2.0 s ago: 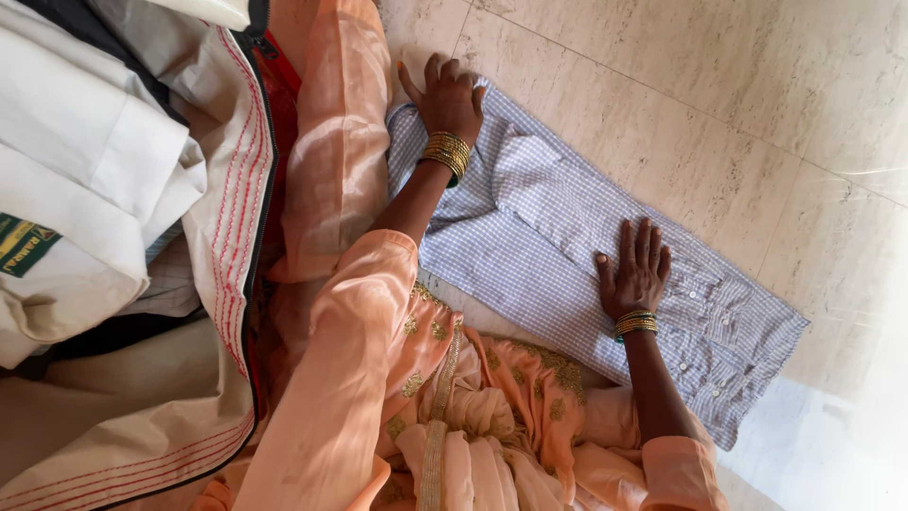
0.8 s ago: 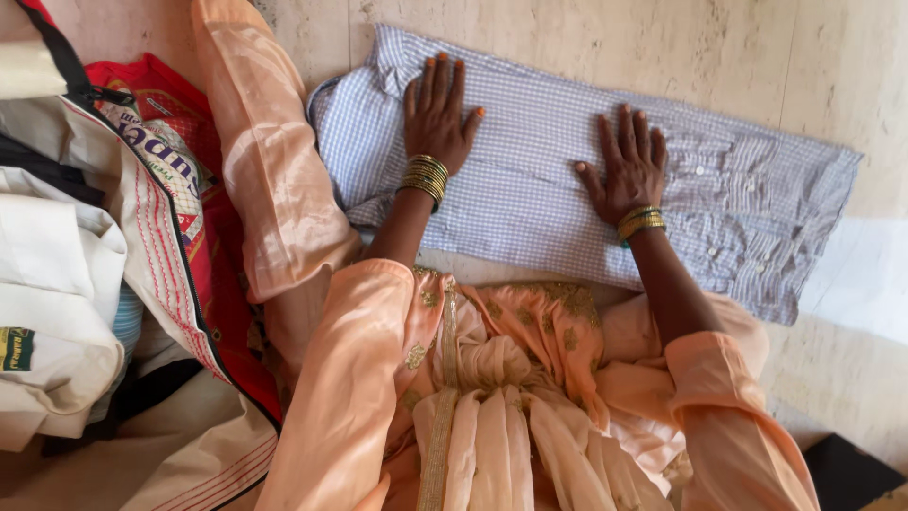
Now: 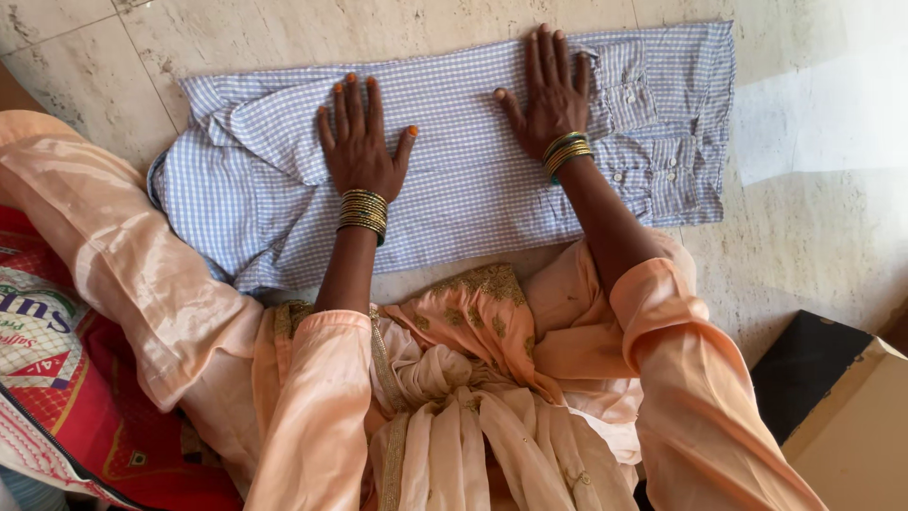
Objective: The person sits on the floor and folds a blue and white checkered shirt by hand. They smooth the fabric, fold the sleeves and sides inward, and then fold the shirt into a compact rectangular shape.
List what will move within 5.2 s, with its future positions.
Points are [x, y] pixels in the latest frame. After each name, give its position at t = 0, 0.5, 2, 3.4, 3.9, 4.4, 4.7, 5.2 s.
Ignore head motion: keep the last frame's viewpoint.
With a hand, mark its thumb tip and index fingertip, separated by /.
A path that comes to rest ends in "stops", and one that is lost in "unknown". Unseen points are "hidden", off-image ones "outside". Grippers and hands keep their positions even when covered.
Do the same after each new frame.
blue and white checkered shirt: [454, 159] [450, 156] [332, 147] [371, 133] [373, 128] stops
left hand: [414, 127]/[369, 79] [356, 123]/[298, 90] [463, 136]/[433, 95] [388, 184]/[391, 169] [370, 127]/[323, 86] [274, 159]/[257, 144] [291, 167]/[252, 132] [264, 145]/[243, 134]
right hand: [499, 87]/[538, 33] [561, 55]/[606, 7] [297, 101]/[323, 6] [484, 82]/[498, 47] [410, 118]/[443, 63] [450, 112]/[477, 68] [450, 125]/[471, 80] [451, 110]/[467, 72]

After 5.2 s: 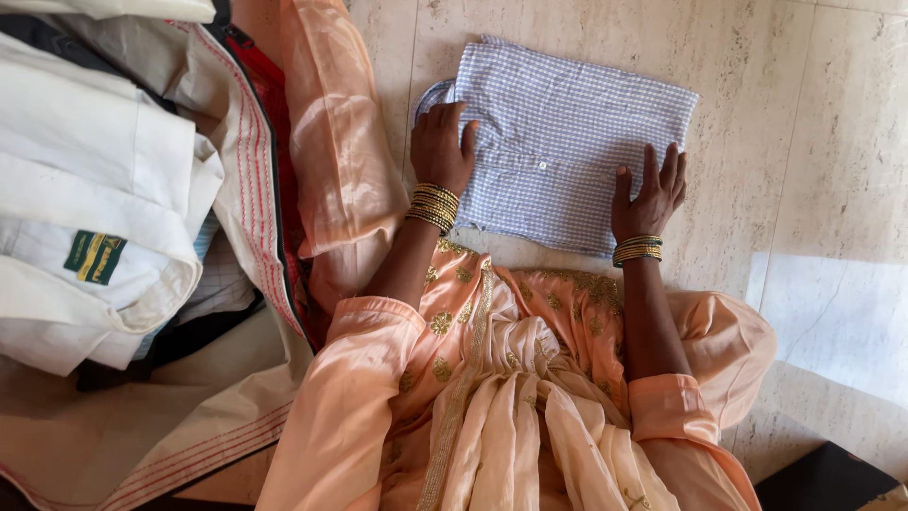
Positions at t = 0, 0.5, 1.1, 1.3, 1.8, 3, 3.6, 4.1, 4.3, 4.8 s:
blue and white checkered shirt: [560, 149] [554, 168] [552, 162] [548, 162] [555, 162] [549, 152] [551, 148] [550, 142] [556, 146] [559, 141]
left hand: [472, 123]/[462, 107] [535, 139]/[514, 91] [587, 180]/[577, 132] [590, 197]/[586, 152] [556, 199]/[520, 156] [554, 185]/[541, 146] [553, 188]/[538, 150] [553, 188]/[539, 149] [555, 183]/[543, 143] [519, 68]/[499, 28]
right hand: [622, 167]/[648, 145] [601, 145]/[650, 117] [666, 151]/[706, 129] [596, 183]/[642, 154] [626, 161]/[656, 137] [580, 154]/[621, 116] [532, 112]/[556, 70] [552, 116]/[570, 81] [552, 130]/[564, 96] [556, 126]/[571, 94]

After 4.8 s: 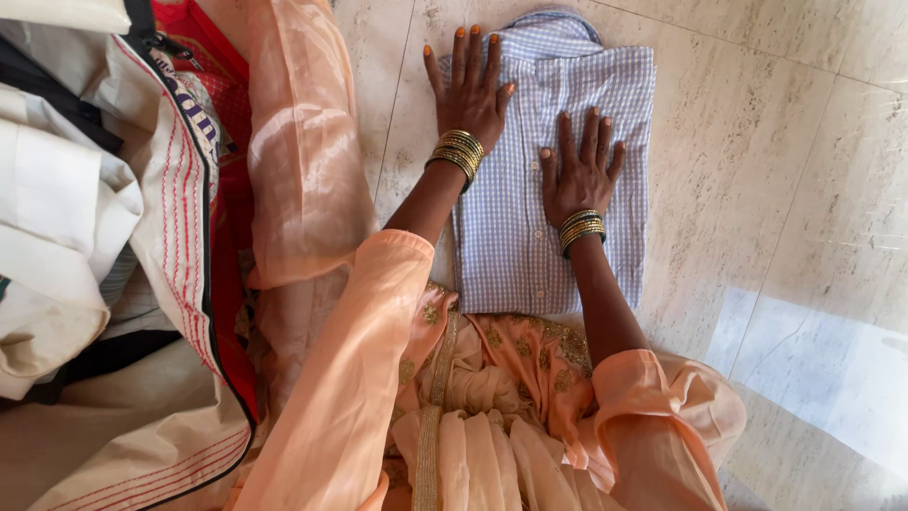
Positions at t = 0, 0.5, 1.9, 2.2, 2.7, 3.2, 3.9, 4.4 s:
blue and white checkered shirt: [550, 168] [538, 173] [543, 141] [539, 181] [530, 193] [532, 192] [530, 168] [493, 151]
left hand: [515, 84]/[498, 36] [539, 227]/[533, 179] [536, 122]/[522, 74] [504, 197]/[477, 155] [552, 185]/[533, 128] [560, 174]/[539, 119] [581, 214]/[568, 160] [445, 97]/[495, 111]
right hand: [549, 151]/[568, 117] [549, 222]/[587, 183] [520, 229]/[534, 177] [600, 200]/[633, 155] [588, 183]/[642, 151] [648, 168]/[705, 142] [632, 199]/[657, 186] [505, 131]/[529, 89]

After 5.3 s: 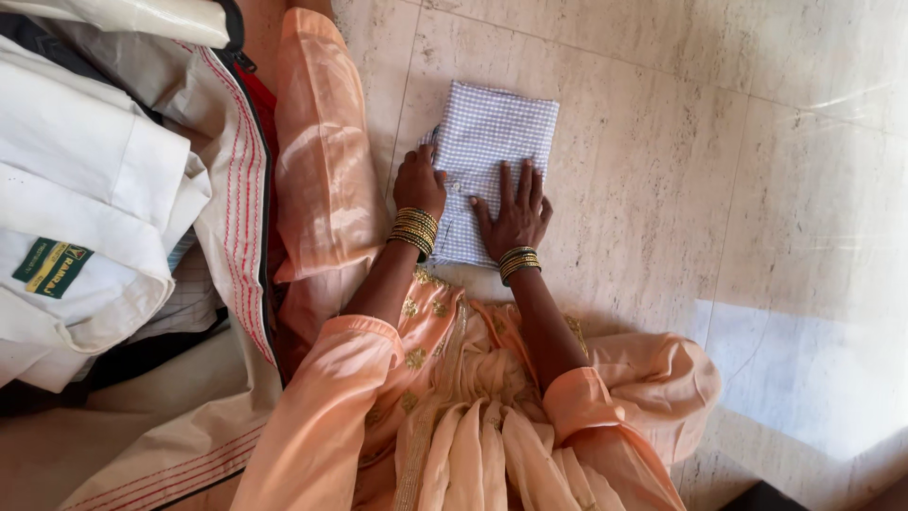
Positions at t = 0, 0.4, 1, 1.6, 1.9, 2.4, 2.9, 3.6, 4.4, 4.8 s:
blue and white checkered shirt: [487, 173] [488, 198] [494, 200] [497, 225] [493, 222] [514, 242] [507, 260] [502, 244] [504, 240] [507, 238]
left hand: [444, 172]/[430, 146] [501, 201]/[490, 164] [507, 211]/[516, 170] [495, 212]/[483, 173] [475, 200]/[448, 162] [472, 223]/[463, 210] [423, 258]/[442, 244] [503, 239]/[498, 200] [502, 228]/[489, 188] [501, 234]/[486, 191]
right hand: [472, 199]/[504, 162] [514, 208]/[522, 176] [511, 182]/[542, 156] [502, 206]/[526, 173] [524, 196]/[554, 174] [563, 240]/[577, 233] [638, 298]/[634, 279] [519, 224]/[553, 193] stops

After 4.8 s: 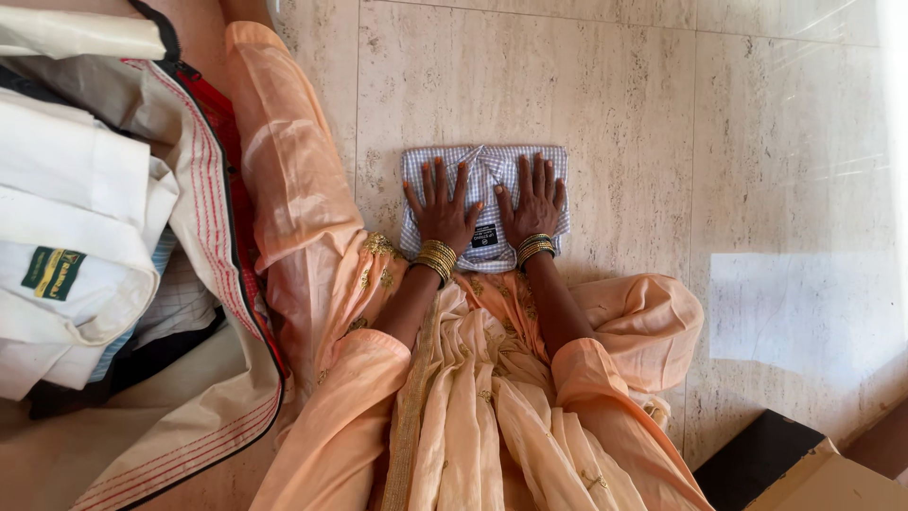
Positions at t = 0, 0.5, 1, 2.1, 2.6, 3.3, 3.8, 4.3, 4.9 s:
blue and white checkered shirt: [485, 204] [489, 187] [495, 172] [447, 170] [444, 186] [440, 185] [448, 188] [446, 187] [466, 187]
left hand: [479, 202]/[458, 163] [481, 226]/[475, 163] [499, 247]/[483, 186] [495, 192]/[485, 180] [443, 197]/[439, 198] [446, 203]/[443, 195] [461, 197]/[441, 167] [460, 201]/[443, 171] [441, 183]/[421, 154]
right hand: [499, 186]/[527, 155] [511, 205]/[532, 198] [552, 215]/[557, 184] [520, 177]/[539, 161] [510, 205]/[521, 183] [463, 145]/[485, 111] [470, 192]/[493, 160] [473, 163]/[494, 131] [480, 197]/[503, 163]

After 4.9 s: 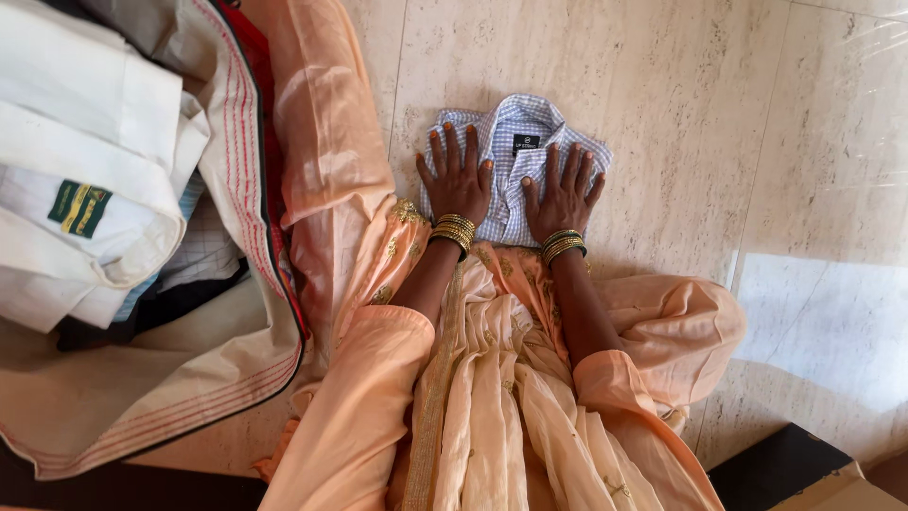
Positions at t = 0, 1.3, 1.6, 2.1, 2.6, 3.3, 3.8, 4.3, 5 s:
blue and white checkered shirt: [514, 170] [522, 172] [524, 181] [539, 159] [529, 154] [536, 155] [529, 148] [525, 183] [525, 173]
left hand: [487, 162]/[470, 128] [459, 151]/[419, 122] [474, 154]/[462, 144] [412, 145]/[418, 130] [525, 153]/[523, 113] [491, 141]/[460, 101] [537, 136]/[530, 92] [519, 175]/[506, 131] [524, 150]/[509, 110]
right hand: [528, 182]/[557, 148] [603, 171]/[627, 161] [572, 187]/[587, 178] [651, 209]/[657, 185] [525, 153]/[554, 114] [556, 168]/[598, 139] [546, 132]/[572, 96] [542, 172]/[577, 139] [535, 143]/[575, 113]

